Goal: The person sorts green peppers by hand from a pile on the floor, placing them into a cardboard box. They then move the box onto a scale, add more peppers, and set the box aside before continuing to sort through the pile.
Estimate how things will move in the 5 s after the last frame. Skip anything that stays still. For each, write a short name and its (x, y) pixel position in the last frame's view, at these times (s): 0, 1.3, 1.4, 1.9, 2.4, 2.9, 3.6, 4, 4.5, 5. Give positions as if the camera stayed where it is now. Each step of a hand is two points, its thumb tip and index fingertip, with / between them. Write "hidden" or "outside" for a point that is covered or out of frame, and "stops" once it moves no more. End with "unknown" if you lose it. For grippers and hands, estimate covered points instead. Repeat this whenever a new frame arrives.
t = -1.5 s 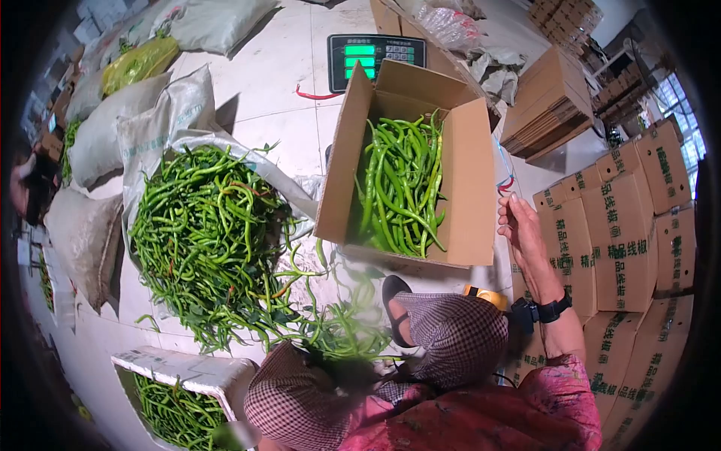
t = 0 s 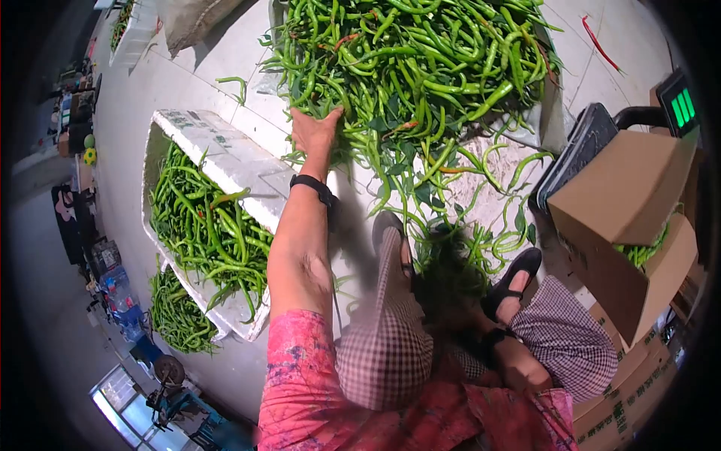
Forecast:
handful of peppers and leaves: hidden (361, 126) (358, 129) (345, 88) (402, 160) hidden hidden hidden hidden hidden
large bunch of green peppers: hidden hidden hidden hidden (475, 133) (458, 148) (536, 165) (502, 205) (472, 208) (454, 222)
left hand: (341, 112)/(292, 110) (352, 118)/(322, 124) (350, 119)/(344, 116) (348, 137)/(341, 103) (371, 198)/(354, 165) (406, 169)/(399, 127) (392, 192)/(392, 178) (392, 194)/(388, 182) (412, 200)/(410, 193) (448, 227)/(444, 216)
right hand: (436, 321)/(439, 317) (367, 129)/(375, 100) (364, 131)/(372, 105) (371, 125)/(370, 104) (469, 144)/(472, 138) (464, 165)/(457, 143) (543, 161)/(527, 161) (490, 217)/(493, 216) (453, 220)/(452, 217) (447, 229)/(447, 224)

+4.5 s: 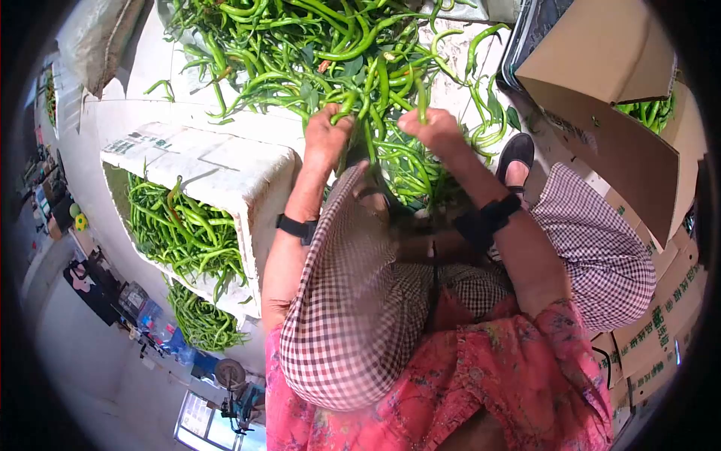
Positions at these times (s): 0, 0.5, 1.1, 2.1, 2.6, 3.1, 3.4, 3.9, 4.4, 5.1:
large bunch of green peppers: (422, 104) (411, 126) (416, 125) (477, 101) (486, 107) (474, 109) (448, 112) (475, 113) (460, 116) (474, 111)
long green pepper: hidden hidden hidden hidden (377, 71) (339, 83) (420, 119) hidden hidden hidden
left hand: (350, 117)/(348, 111) (395, 132)/(389, 122) (405, 95)/(400, 77) (379, 91)/(376, 72) (358, 82)/(357, 91) (328, 102)/(339, 104) (406, 138)/(403, 137) (381, 110)/(389, 97) (403, 118)/(394, 97) (398, 82)/(382, 63)
right hand: (403, 124)/(404, 121) (403, 137)/(404, 131) (428, 143)/(426, 127) (474, 123)/(461, 115) (489, 115)/(472, 110) (474, 118)/(456, 114) (440, 127)/(429, 116) (471, 122)/(459, 122) (447, 128)/(438, 117) (466, 124)/(464, 121)

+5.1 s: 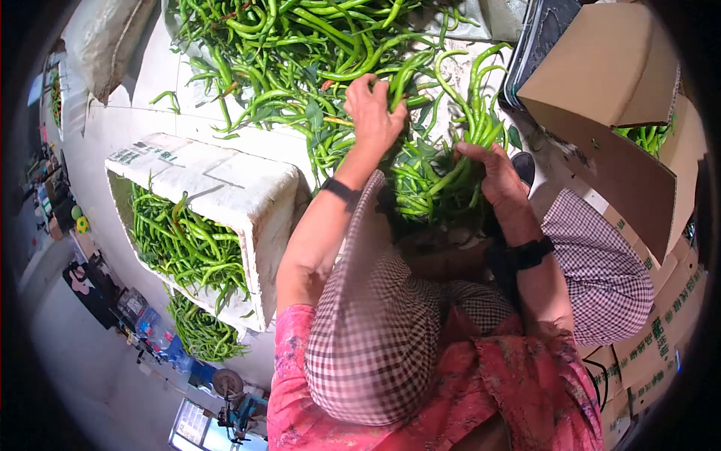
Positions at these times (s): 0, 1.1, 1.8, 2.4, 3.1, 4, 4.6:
large bunch of green peppers: (478, 133) (447, 109) (507, 94) (536, 186) (529, 170) (535, 180) (555, 268)
long green pepper: (400, 81) (392, 64) hidden hidden hidden hidden hidden
small bunch of green peppers: hidden hidden hidden (314, 144) (319, 153) (343, 136) (109, 363)
left hand: (403, 103)/(387, 84) (391, 71)/(408, 57) (392, 154)/(400, 139) (272, 128)/(291, 103) (337, 155)/(333, 139) (350, 150)/(356, 144) unknown
right hand: (469, 147)/(467, 144) (423, 135)/(415, 97) (489, 99)/(486, 79) (517, 203)/(524, 173) (516, 182)/(517, 157) (526, 197)/(520, 166) (543, 290)/(541, 242)

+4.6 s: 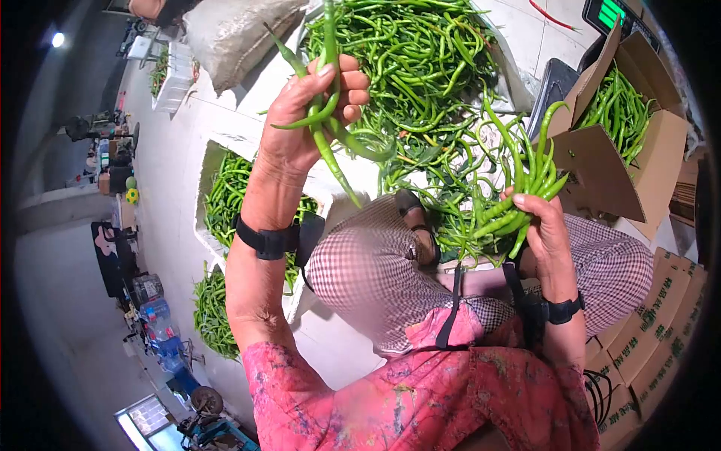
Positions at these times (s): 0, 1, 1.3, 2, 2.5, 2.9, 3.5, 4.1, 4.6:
large bunch of green peppers: (527, 189) (548, 246) (555, 238) (545, 229) (561, 231) (561, 237) (550, 229) (548, 228) (542, 235)
small bunch of green peppers: (324, 101) (453, 210) (498, 206) (493, 220) (475, 211) (470, 243) (509, 227) (512, 200) (602, 145)
left hand: (321, 66)/(349, 62) (453, 190)/(469, 173) (507, 225)/(507, 217) (515, 231)/(513, 226) (495, 214)/(486, 200) (481, 184)/(492, 166) (538, 228)/(530, 222) (515, 165)/(520, 158) (621, 103)/(615, 92)
right hand: (521, 199)/(516, 178) (547, 265)/(535, 231) (554, 252)/(540, 215) (544, 222)/(537, 205) (561, 234)/(557, 200) (561, 244)/(551, 215) (547, 239)/(544, 201) (548, 233)/(539, 208) (539, 224)/(529, 208)

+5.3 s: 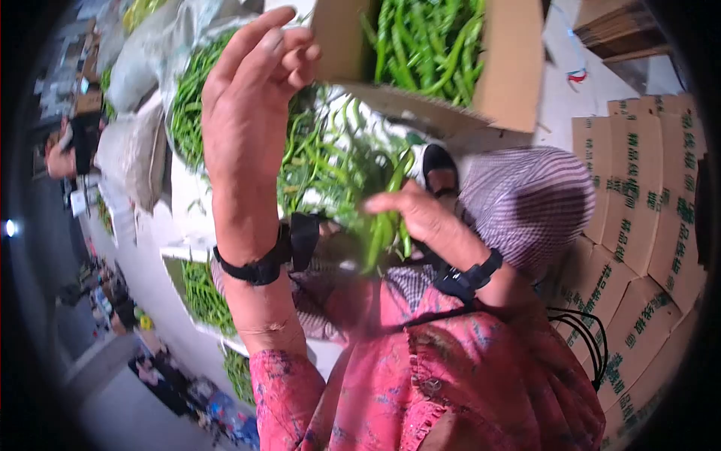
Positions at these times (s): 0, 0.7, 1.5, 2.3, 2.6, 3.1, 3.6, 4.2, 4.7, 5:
large bunch of green peppers: (385, 209) (361, 205) (372, 197) (358, 196) (372, 201) (373, 204) (377, 197) (354, 216) (360, 206) (372, 199)
handful of long green peppers: hidden hidden hidden hidden (314, 210) (292, 222) (270, 238) (260, 247) (287, 233) (293, 221)
left hand: (274, 38)/(292, 19) (307, 227)/(310, 221) (249, 218)/(262, 209) (362, 217)/(355, 194) (323, 210)/(328, 200) (297, 228)/(295, 201) (274, 248)/(270, 212) (256, 255)/(257, 218) (300, 250)/(294, 190) (289, 235)/(293, 185)
right hand: (369, 203)/(359, 196) (357, 212)/(343, 193) (375, 202)/(358, 185) (361, 206)/(350, 188) (365, 193)/(351, 186) (392, 153)/(344, 179) (373, 181)/(352, 181) (353, 226)/(337, 215) (354, 220)/(343, 201) (360, 206)/(352, 188)

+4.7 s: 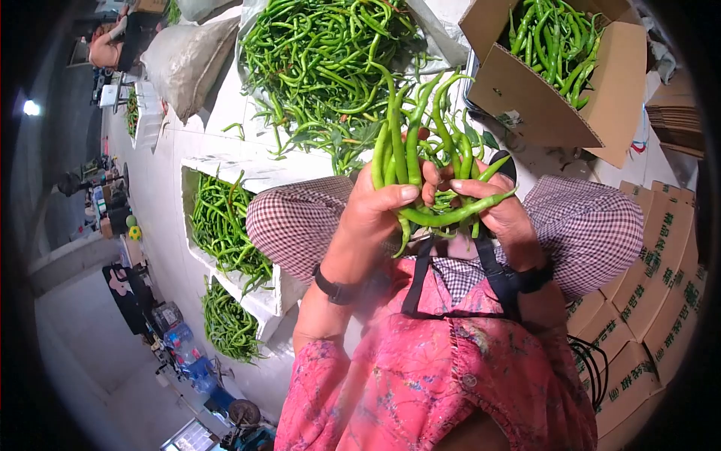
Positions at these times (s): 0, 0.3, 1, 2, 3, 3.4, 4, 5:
large bunch of green peppers: (467, 175) (469, 174) (482, 180) (466, 183) (472, 174) (467, 166) (426, 178) (288, 180)
handful of long green peppers: (400, 169) (418, 158) (596, 33) hidden hidden hidden hidden hidden
curled green pepper: hidden hidden hidden (449, 150) (401, 163) (210, 206) hidden hidden
left hand: (419, 191)/(417, 129) (421, 169)/(422, 124) outside (454, 161)/(441, 146) (385, 139)/(395, 135) (181, 189)/(183, 170) (383, 169)/(400, 160) (260, 183)/(270, 165)
right hand: (460, 185)/(448, 164) (457, 176)/(450, 157) (478, 175)/(458, 161) (471, 154)/(451, 148) (460, 168)/(445, 155) (461, 176)/(451, 163) (451, 196)/(439, 172) (475, 189)/(490, 117)

